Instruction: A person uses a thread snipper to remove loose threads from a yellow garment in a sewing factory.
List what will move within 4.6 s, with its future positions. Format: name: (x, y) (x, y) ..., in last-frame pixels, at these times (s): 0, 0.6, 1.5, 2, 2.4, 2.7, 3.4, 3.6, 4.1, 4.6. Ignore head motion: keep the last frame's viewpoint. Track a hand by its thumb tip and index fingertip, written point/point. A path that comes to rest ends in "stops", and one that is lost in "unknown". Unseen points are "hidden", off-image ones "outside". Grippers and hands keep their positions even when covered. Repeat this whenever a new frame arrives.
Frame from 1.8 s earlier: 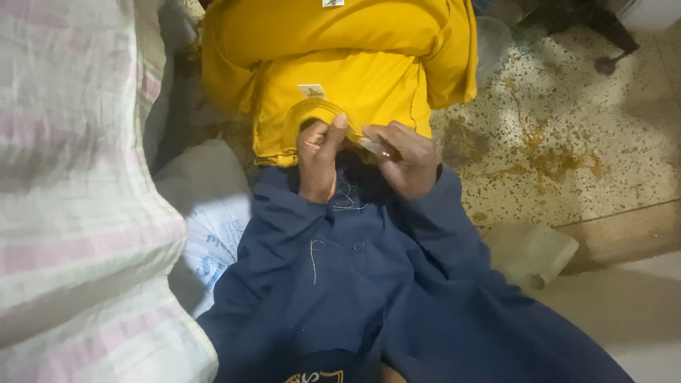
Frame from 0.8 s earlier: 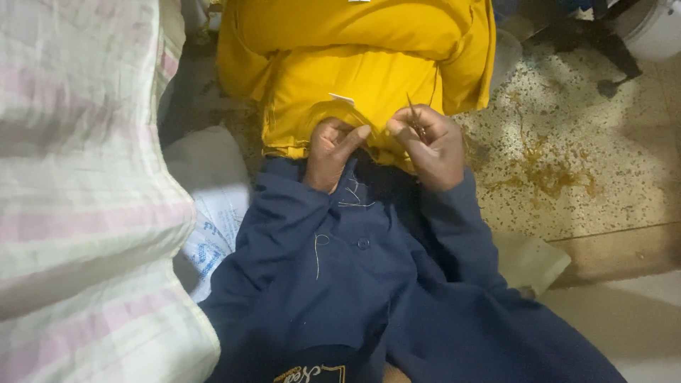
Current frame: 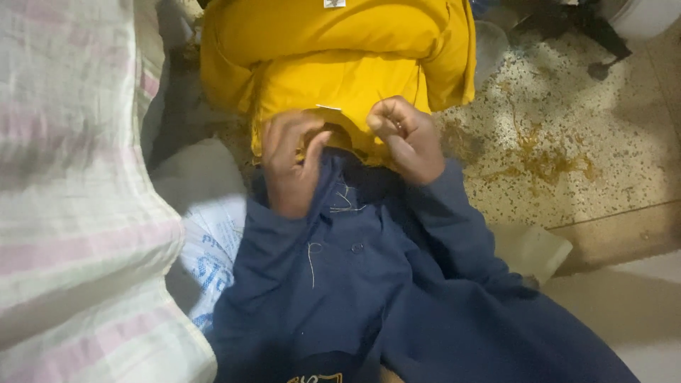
metal thread snipper: (392, 115) (369, 142) (366, 139) (363, 134) (367, 118) (378, 101) (316, 143) (296, 135) (290, 124) (276, 166)
yellow T-shirt with white label: (340, 94) (338, 97) (339, 96) (338, 95) (339, 95) (327, 100) stops
left hand: (333, 134)/(328, 124) (334, 133)/(338, 130) (343, 133)/(344, 133) (323, 124)/(325, 127) (239, 140)/(219, 133) (301, 147)/(292, 134) (243, 170)/(239, 167) (272, 175)/(267, 172) (275, 148)/(281, 157) (259, 172)/(269, 173)
right hand: (370, 116)/(368, 119) (365, 150)/(378, 133) (364, 147)/(370, 134) (363, 141)/(369, 127) (357, 132)/(362, 105) (372, 114)/(371, 112) (303, 151)/(297, 140) (278, 145)/(283, 147) (275, 141)/(287, 147) (278, 157)/(292, 181)

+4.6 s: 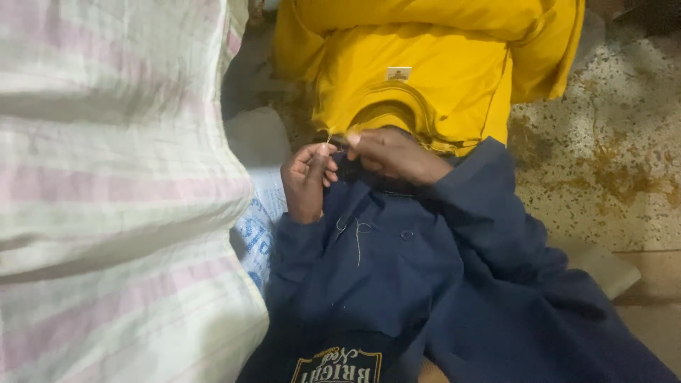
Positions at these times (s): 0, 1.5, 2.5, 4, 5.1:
metal thread snipper: (346, 141) (386, 111) (371, 107) (363, 80) (455, 123)
yellow T-shirt with white label: (413, 79) (413, 79) (419, 79) (432, 76) (426, 75)
left hand: (325, 145)/(333, 147) (259, 134)/(251, 131) (351, 103)/(348, 99) (327, 78)/(333, 88) (351, 109)/(346, 118)
right hand: (350, 132)/(359, 158) (372, 121)/(376, 131) (365, 121)/(377, 104) (354, 85)/(356, 84) (453, 120)/(448, 127)

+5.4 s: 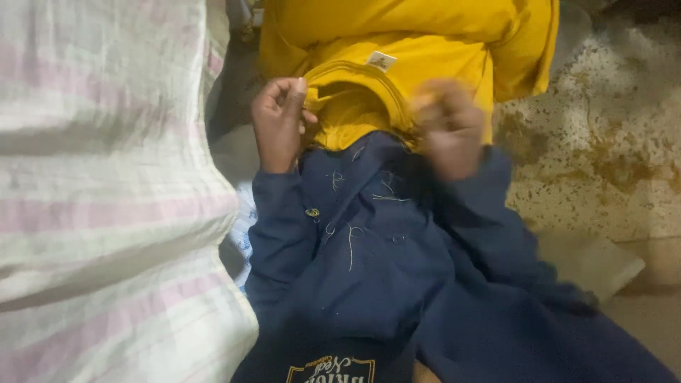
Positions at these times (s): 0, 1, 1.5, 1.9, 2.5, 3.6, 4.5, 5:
metal thread snipper: (431, 109) (376, 118) (375, 125) (380, 109) (375, 114) (400, 99) (383, 116) (399, 109)
yellow T-shirt with white label: (398, 77) (398, 75) (400, 75) (401, 74) (401, 73) (394, 70) (378, 80) (377, 80)
left hand: (300, 78)/(303, 86) (353, 105)/(349, 102) (320, 86)/(326, 82) (326, 94)/(329, 96) (334, 95)/(338, 99) (365, 119)/(368, 119) (354, 116)/(364, 123) (356, 117)/(364, 123)
right hand: (412, 105)/(426, 85) (363, 113)/(366, 120) (357, 126)/(359, 122) (368, 122)/(377, 99) (372, 123)/(374, 106) (388, 108)/(391, 104) (378, 127)/(388, 108) (386, 117)/(397, 99)

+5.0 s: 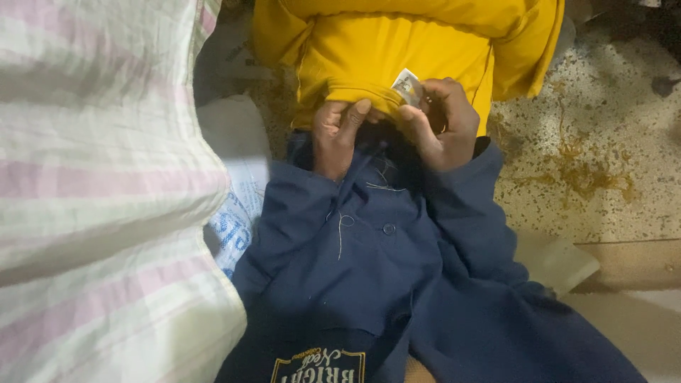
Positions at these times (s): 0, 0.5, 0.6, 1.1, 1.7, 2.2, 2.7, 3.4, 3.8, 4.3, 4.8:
metal thread snipper: (415, 97) (436, 77) (443, 74) (466, 125) (512, 136) (571, 145) (519, 123) (505, 131) (497, 135) (477, 141) (477, 139)
yellow T-shirt with white label: (394, 64) (390, 50) (393, 47) (403, 66) (402, 72) (399, 71) (395, 69) outside outside stops
yellow T-shirt: hidden hidden hidden (357, 114) (357, 114) (357, 114) (357, 114) (357, 114) (357, 114) (407, 80) (412, 79)
left hand: (366, 102)/(374, 109) (340, 87)/(331, 67) (350, 95)/(339, 63) (317, 82)/(304, 66) (261, 96)/(262, 77) (267, 101)/(268, 84) (231, 63)/(224, 57) outside (349, 85)/(346, 73) (435, 130)/(435, 127) (446, 149)/(448, 123)
right hand: (401, 105)/(414, 87) (432, 67)/(437, 73) (437, 67)/(438, 72) (462, 130)/(467, 115) (485, 139)/(491, 140) (544, 138)/(545, 136) (515, 117)/(515, 107) outside (488, 137)/(496, 108) (452, 147)/(461, 132) (453, 143)/(458, 138)

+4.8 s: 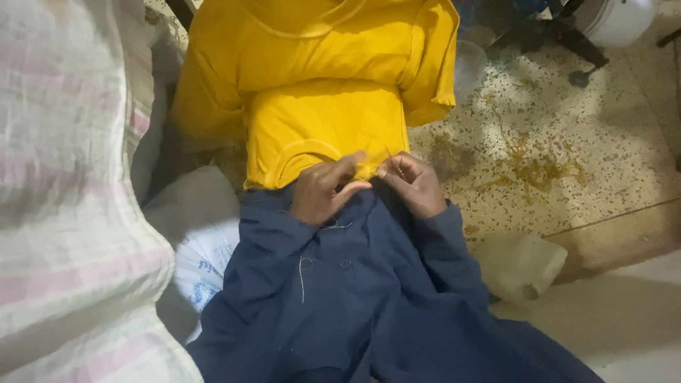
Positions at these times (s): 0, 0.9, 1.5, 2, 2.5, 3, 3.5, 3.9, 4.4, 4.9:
metal thread snipper: (396, 165) (374, 186) (373, 183) (384, 175) (393, 170) (370, 163) (361, 164) (352, 163) (386, 131) (386, 135)
left hand: (367, 181)/(361, 159) (355, 170)/(351, 167) (349, 165)/(348, 164) (334, 160)/(338, 160) (341, 178)/(328, 169) (341, 183)/(360, 174) (343, 186)/(352, 179) (352, 203)/(361, 198) (305, 157)/(320, 155) (351, 174)/(345, 162)
right hand: (376, 173)/(380, 167) (367, 197)/(380, 185) (366, 192)/(380, 184) (373, 185)/(391, 171) (374, 176)/(391, 164) (353, 168)/(367, 170) (347, 169)/(359, 170) (355, 172)/(363, 165) (373, 135)/(374, 148) (368, 140)/(375, 154)

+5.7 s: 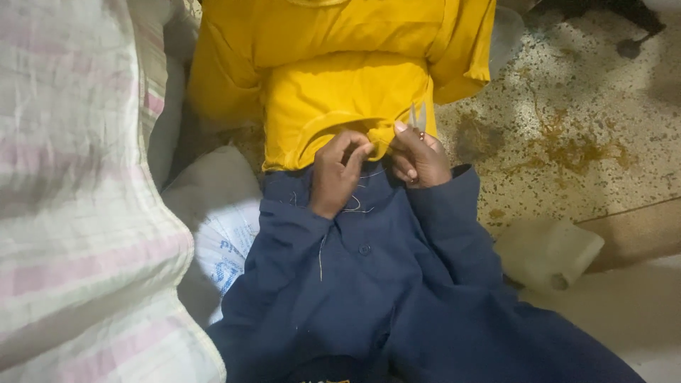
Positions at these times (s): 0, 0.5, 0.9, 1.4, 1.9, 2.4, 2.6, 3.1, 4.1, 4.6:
metal thread snipper: (418, 121) (413, 123) (414, 127) (392, 162) (377, 156) (401, 153) (375, 164) (344, 169) (274, 183) (269, 183)
yellow T-shirt: (347, 104) (345, 104) (343, 105) (345, 106) (345, 105) (341, 104) (341, 104) (322, 110) (300, 122) (297, 123)
left hand: (369, 144)/(370, 144) (369, 148)/(362, 145) (352, 151)/(354, 156) (347, 151)/(350, 156) (346, 152)/(350, 158) (229, 163)/(191, 153) (292, 156)/(280, 146) (244, 171)/(243, 163) (248, 202)/(257, 209) (239, 203)/(250, 210)
right hand: (395, 124)/(404, 142) (390, 123)/(402, 143) (390, 135)/(392, 145) (385, 169)/(396, 151) (383, 165)/(389, 155) (389, 165)/(406, 143) (366, 174)/(377, 149) (338, 180)/(345, 154) (284, 188)/(284, 181) (280, 187)/(282, 183)

